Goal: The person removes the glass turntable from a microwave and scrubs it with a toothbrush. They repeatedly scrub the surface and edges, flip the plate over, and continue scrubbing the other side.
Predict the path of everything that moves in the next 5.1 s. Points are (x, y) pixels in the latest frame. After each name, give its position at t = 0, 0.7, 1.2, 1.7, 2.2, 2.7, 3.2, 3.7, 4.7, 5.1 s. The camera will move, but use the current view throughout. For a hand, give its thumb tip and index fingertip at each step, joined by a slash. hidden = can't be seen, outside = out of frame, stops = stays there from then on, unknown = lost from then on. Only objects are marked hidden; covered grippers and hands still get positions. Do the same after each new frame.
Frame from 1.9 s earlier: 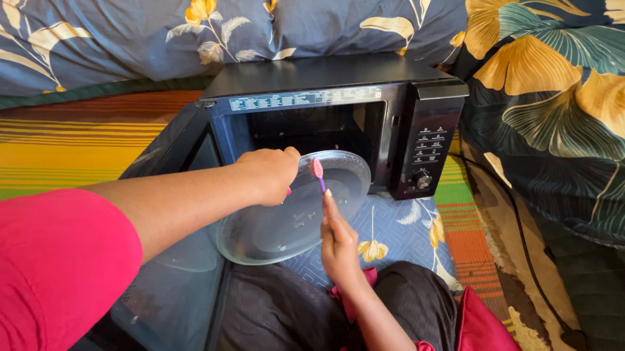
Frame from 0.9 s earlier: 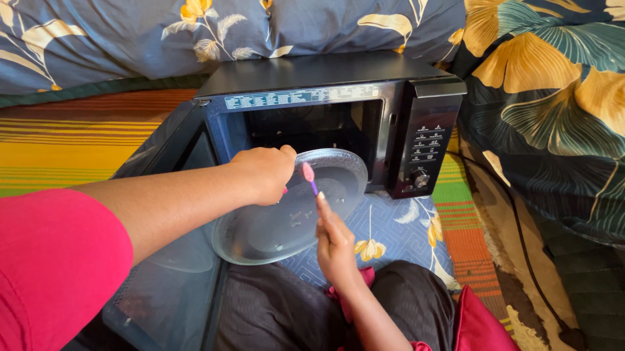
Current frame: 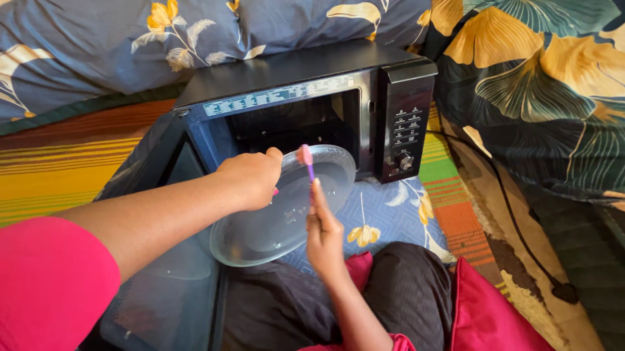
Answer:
round glass turntable plate: (284, 206) (282, 206) (285, 208) (282, 209) (280, 209) (282, 209) (286, 213) (295, 220) (314, 233) (299, 217)
pink and purple toothbrush: (311, 175) (291, 189) (335, 180) (322, 184) (299, 189) (358, 174) (328, 182) (359, 184) (361, 185) (323, 192)
left hand: (271, 193)/(265, 168) (269, 193)/(272, 172) (270, 194)/(265, 173) (268, 195)/(265, 173) (270, 195)/(269, 169) (271, 196)/(270, 171) (272, 201)/(268, 172) (291, 205)/(276, 177) (328, 195)/(309, 189) (302, 179)/(280, 172)
right hand: (311, 212)/(318, 182) (298, 225)/(299, 196) (328, 212)/(340, 186) (322, 212)/(329, 188) (307, 225)/(308, 195) (359, 206)/(362, 177) (336, 214)/(339, 186) (357, 215)/(362, 188) (353, 215)/(363, 189) (327, 223)/(330, 197)

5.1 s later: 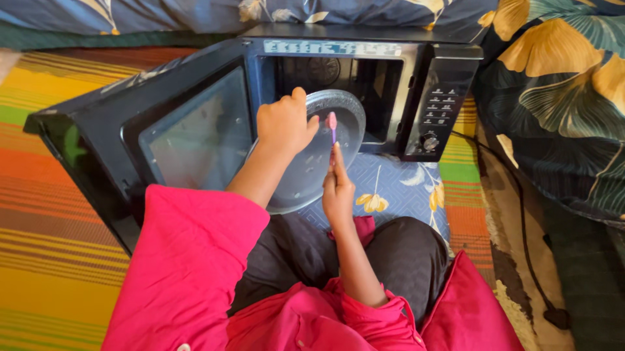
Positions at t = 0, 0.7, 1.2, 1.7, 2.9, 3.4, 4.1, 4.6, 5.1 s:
round glass turntable plate: (307, 153) (301, 145) (306, 166) (313, 162) (320, 184) (310, 181) (310, 152) (311, 147) (304, 149)
pink and purple toothbrush: (334, 139) (333, 140) (335, 140) (346, 150) (351, 164) (338, 165) (336, 174) (309, 174) (298, 177)
left hand: (316, 118)/(299, 105) (306, 113)/(288, 95) (312, 147)/(291, 135) (298, 165)/(274, 170) (304, 192)/(282, 200) (291, 195)/(273, 198) (285, 168)/(267, 161) (286, 163)/(266, 157) (280, 162)/(260, 161)
right hand: (331, 170)/(340, 145) (332, 170)/(338, 145) (329, 173)/(340, 148) (329, 182)/(347, 158) (346, 194)/(357, 171) (335, 193)/(343, 169) (337, 198)/(341, 175) (312, 199)/(313, 174) (312, 202)/(307, 174)

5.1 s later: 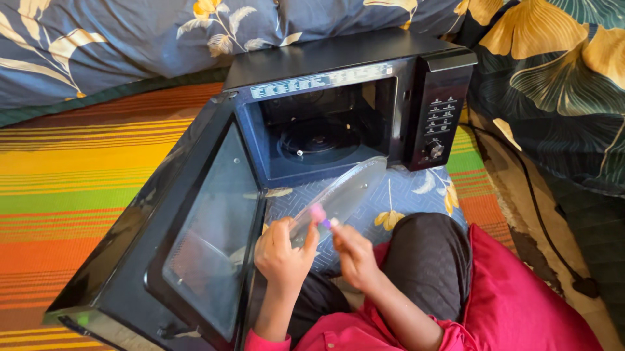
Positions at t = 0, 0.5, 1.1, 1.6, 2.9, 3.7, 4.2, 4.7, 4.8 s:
round glass turntable plate: (333, 202) (328, 202) (332, 200) (340, 208) (358, 224) (358, 213) stops
pink and purple toothbrush: (326, 222) (330, 210) (333, 219) (363, 206) (430, 180) (326, 272) (405, 197) (347, 248) (362, 233)
left hand: (312, 219)/(293, 224) (308, 218)/(287, 223) (314, 221)/(296, 225) (330, 235)/(307, 231) (328, 251)/(313, 253) (333, 236)/(317, 236) (335, 239)/(319, 243) (334, 236)/(316, 240) (333, 233)/(314, 238)
right hand: (345, 242)/(336, 219) (342, 234)/(338, 211) (340, 243)/(334, 215) (362, 227)/(357, 209) (401, 196)/(401, 187) (340, 261)/(345, 246) (404, 211)/(392, 213) (359, 240)/(356, 237) (368, 229)/(363, 227)

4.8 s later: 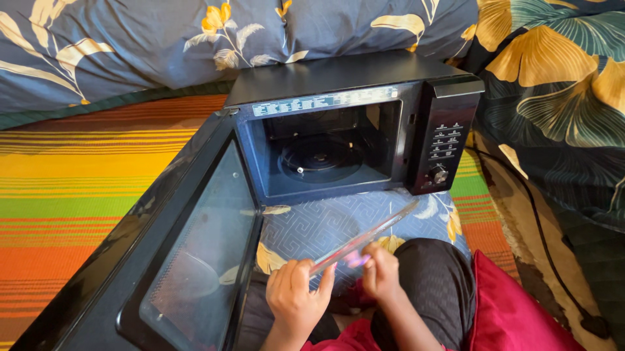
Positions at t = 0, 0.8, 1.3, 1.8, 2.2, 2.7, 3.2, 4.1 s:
round glass turntable plate: (359, 242) (356, 238) (357, 236) (350, 235) (345, 229) (339, 222) (341, 221) (342, 247)
pink and purple toothbrush: (361, 259) (374, 248) (337, 271) (386, 232) (389, 221) (394, 205) (390, 203) (416, 203)
left hand: (331, 261)/(311, 265) (331, 257)/(308, 263) (332, 260)/(308, 263) (326, 255)/(301, 258) (319, 252)/(295, 256) (317, 244)/(290, 248) (316, 245)/(292, 243) (308, 277)/(294, 277)
right hand: (368, 256)/(363, 253) (376, 252)/(368, 245) (349, 270)/(344, 268) (384, 244)/(374, 251) (387, 234)/(375, 241) (390, 223)/(379, 232) (387, 218)/(379, 221) (398, 212)/(400, 219)

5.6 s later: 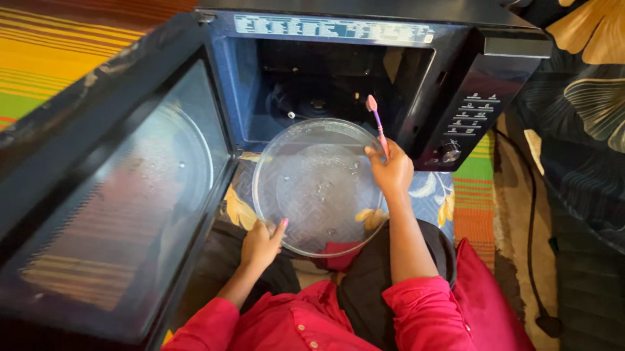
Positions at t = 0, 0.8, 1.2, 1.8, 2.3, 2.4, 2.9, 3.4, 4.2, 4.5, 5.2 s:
round glass turntable plate: (322, 188) (323, 185) (325, 186) (329, 184) (329, 189) (328, 189) (329, 187) (329, 191) (336, 186) (338, 190) (336, 197)
pink and purple toothbrush: (379, 127) (379, 124) (378, 126) (276, 186) (301, 156) (286, 169) (346, 142) (288, 181) (339, 201) (336, 203) (334, 172)
left hand: (286, 222)/(272, 231) (288, 219)/(266, 228) (290, 220)/(266, 228) (289, 223)/(267, 226) (286, 232)/(273, 230) (286, 231)/(272, 231) (286, 230)/(267, 230) (286, 231)/(266, 233) (300, 217)/(287, 226) (306, 224)/(293, 227) (296, 215)/(278, 214)
right hand: (367, 149)/(380, 139) (367, 145)/(382, 136) (369, 149)/(382, 136) (302, 201)/(285, 185) (321, 179)/(309, 161) (308, 191)/(294, 173) (355, 165)/(350, 147) (314, 205)/(295, 181) (352, 224)/(343, 204) (351, 224)/(341, 206) (349, 197)/(342, 178)

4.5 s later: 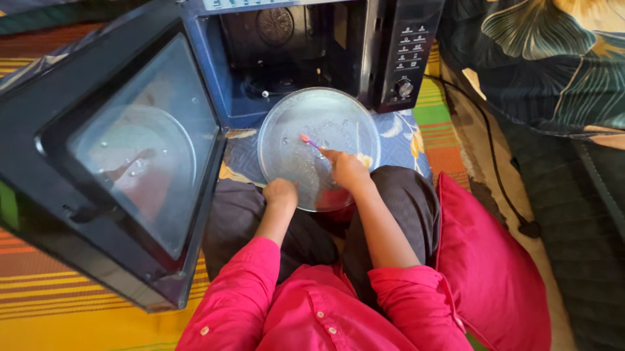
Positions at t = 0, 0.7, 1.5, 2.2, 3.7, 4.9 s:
pink and purple toothbrush: (316, 147) (309, 121) (297, 140) (293, 132) (312, 133) (299, 138)
left hand: (297, 184)/(287, 191) (286, 167)/(270, 171) (275, 110)/(269, 108) stops
right hand: (332, 163)/(321, 150) (326, 139)/(316, 124) (328, 158)/(306, 140) (306, 154)/(299, 136) (333, 141)/(324, 138) (318, 150)/(305, 137)

